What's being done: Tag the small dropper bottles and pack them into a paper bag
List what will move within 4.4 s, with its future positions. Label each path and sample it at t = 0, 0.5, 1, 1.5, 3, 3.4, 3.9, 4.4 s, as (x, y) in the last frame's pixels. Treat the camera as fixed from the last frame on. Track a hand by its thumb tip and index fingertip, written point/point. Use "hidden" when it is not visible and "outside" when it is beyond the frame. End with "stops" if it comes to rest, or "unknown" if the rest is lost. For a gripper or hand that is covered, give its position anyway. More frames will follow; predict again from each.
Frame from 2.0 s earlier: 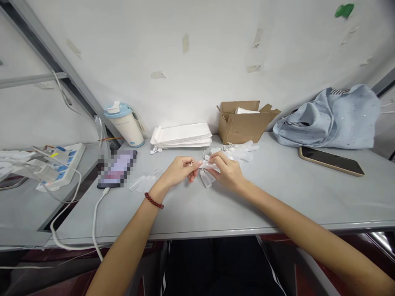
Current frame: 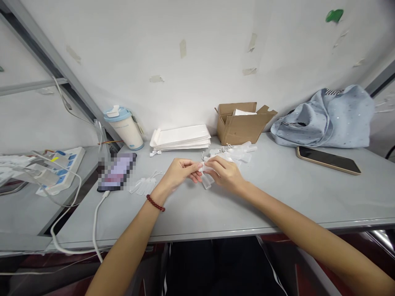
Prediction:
small clear dropper bottle: (207, 168) (207, 163) (209, 163) (208, 162) (215, 155) (227, 152) hidden hidden
small white cap: (201, 168) (201, 162) (202, 163) (202, 163) (207, 156) hidden hidden hidden
small white cap: (159, 152) (159, 152) (159, 152) (159, 152) (159, 152) (159, 152) (159, 152) (152, 163)
left hand: (206, 165)/(202, 172) (205, 165)/(203, 162) (205, 164)/(203, 165) (206, 163)/(206, 163) (196, 159)/(197, 158) (157, 154)/(160, 151) (153, 164)/(158, 158) (155, 165)/(158, 163)
right hand: (208, 168)/(206, 167) (207, 166)/(204, 159) (207, 164)/(209, 162) (210, 156)/(211, 162) (213, 154)/(213, 155) (227, 152)/(224, 148) (218, 157)/(214, 155) (207, 168)/(202, 167)

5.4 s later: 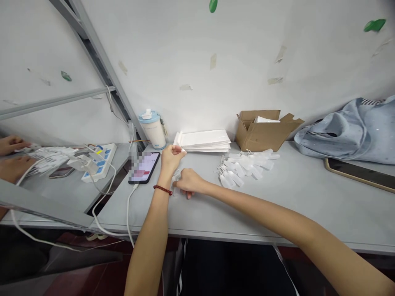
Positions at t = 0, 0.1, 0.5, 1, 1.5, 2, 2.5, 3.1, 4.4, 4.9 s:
small clear dropper bottle: (178, 187) (178, 189) (201, 183) (223, 169) (226, 169) (226, 168) (226, 167) (227, 167) (229, 164) (231, 165)
small white cap: (183, 151) (182, 151) (186, 152) (220, 160) (221, 160) (222, 160) (221, 161) (222, 165) (225, 163) (227, 165)
left hand: (186, 152)/(181, 149) (187, 152)/(181, 149) (190, 153)/(184, 149) (220, 163)/(219, 160) (220, 162)/(218, 157) (220, 163)/(220, 159) (222, 163)/(219, 161) (223, 165)/(218, 154) (225, 162)/(221, 172) (227, 166)/(224, 175)
right hand: (176, 186)/(181, 190) (179, 188)/(184, 192) (200, 181)/(205, 187) (224, 173)/(223, 173) (224, 166)/(223, 173) (225, 163)/(223, 171) (221, 168)/(224, 166) (225, 163)/(223, 168) (227, 161)/(224, 161) (228, 161)/(230, 167)

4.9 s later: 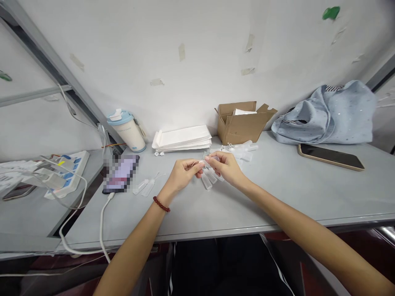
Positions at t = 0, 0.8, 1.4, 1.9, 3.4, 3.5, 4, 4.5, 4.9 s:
small clear dropper bottle: (207, 162) (207, 161) (210, 161) (217, 152) hidden hidden hidden hidden hidden
small clear dropper bottle: (147, 188) (147, 188) (147, 188) (147, 188) hidden hidden hidden hidden (161, 187)
small white cap: (202, 163) (201, 161) (203, 163) (209, 154) hidden hidden hidden hidden hidden
left hand: (205, 163)/(203, 173) (203, 159)/(203, 172) (207, 163)/(204, 176) (198, 157)/(198, 163) (162, 154)/(163, 151) (162, 154)/(164, 151) (168, 156)/(166, 151) (166, 159)/(165, 155) (169, 156)/(161, 162)
right hand: (205, 158)/(209, 164) (206, 159)/(204, 159) (205, 155)/(220, 164) (212, 150)/(213, 152) (98, 287)/(128, 234) unknown

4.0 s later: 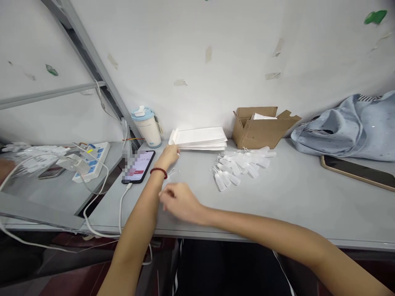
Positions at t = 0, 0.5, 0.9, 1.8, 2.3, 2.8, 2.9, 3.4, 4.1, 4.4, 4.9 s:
small clear dropper bottle: hidden hidden (175, 184) (227, 165) (229, 165) (227, 169) (228, 168) (230, 168) (230, 166) (229, 164) (231, 167)
small white cap: hidden hidden (179, 153) (219, 164) (221, 164) (221, 166) (223, 166) (225, 165) (225, 164) (224, 162) (226, 165)
left hand: (181, 154)/(180, 150) (180, 157)/(178, 153) (183, 154)/(176, 159) (226, 166)/(215, 163) (227, 167)/(216, 166) (227, 170)/(216, 168) (227, 166)/(218, 167) (227, 167)/(222, 171) (226, 167)/(224, 167) (224, 160)/(222, 168) (228, 166)/(220, 168)
right hand: (162, 198)/(162, 208) (162, 182)/(166, 185) (176, 190)/(181, 198) (228, 168)/(232, 166) (227, 169)/(229, 165) (226, 171)/(228, 170) (226, 171)/(228, 169) stops

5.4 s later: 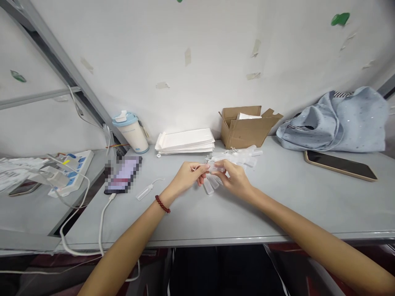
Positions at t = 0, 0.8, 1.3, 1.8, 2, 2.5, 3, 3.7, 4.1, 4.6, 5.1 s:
small clear dropper bottle: (215, 169) (215, 168) (212, 168) (213, 167) (213, 167) (214, 166) (214, 165) (215, 169) (214, 167) (216, 166) (228, 157)
left hand: (211, 166)/(208, 177) (211, 165)/(208, 175) (212, 166)/(211, 168) (211, 167)/(208, 174) (209, 164)/(205, 177) (210, 162)/(204, 178) (210, 165)/(209, 177) (214, 173)/(205, 184) (211, 166)/(208, 183) (213, 168)/(211, 176) (165, 158)/(167, 155)
right hand: (214, 171)/(214, 169) (215, 169)/(214, 167) (214, 168)/(215, 167) (213, 168)/(215, 167) (213, 169)/(214, 167) (214, 168)/(215, 167) (213, 166)/(215, 165) (214, 161)/(224, 170) (214, 162)/(218, 167) (215, 160)/(219, 168) (226, 159)/(228, 150)

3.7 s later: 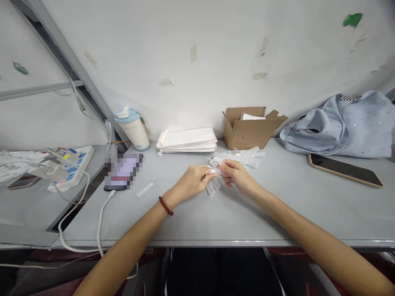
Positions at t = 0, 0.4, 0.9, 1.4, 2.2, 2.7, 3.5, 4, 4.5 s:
small clear dropper bottle: (217, 169) (216, 167) (218, 167) (230, 158) hidden hidden hidden hidden hidden
small clear dropper bottle: (144, 191) (144, 191) (144, 191) hidden hidden hidden hidden (178, 181) (221, 161)
small white cap: (160, 154) (160, 154) (160, 154) hidden hidden (163, 157) (147, 139) (165, 152) (202, 165)
left hand: (216, 174)/(206, 185) (213, 166)/(210, 183) (215, 168)/(212, 177) (165, 156)/(168, 154) (169, 161)/(167, 155) (167, 161)/(168, 160) (153, 139)/(153, 137) (173, 151)/(175, 149) (204, 167)/(205, 166)
right hand: (217, 161)/(226, 171) (216, 163)/(220, 168) (218, 161)/(221, 169) (228, 160)/(230, 151) (221, 162)/(224, 155) (194, 181)/(191, 177) (137, 196)/(148, 181) (174, 187)/(178, 174) (221, 158)/(218, 151)

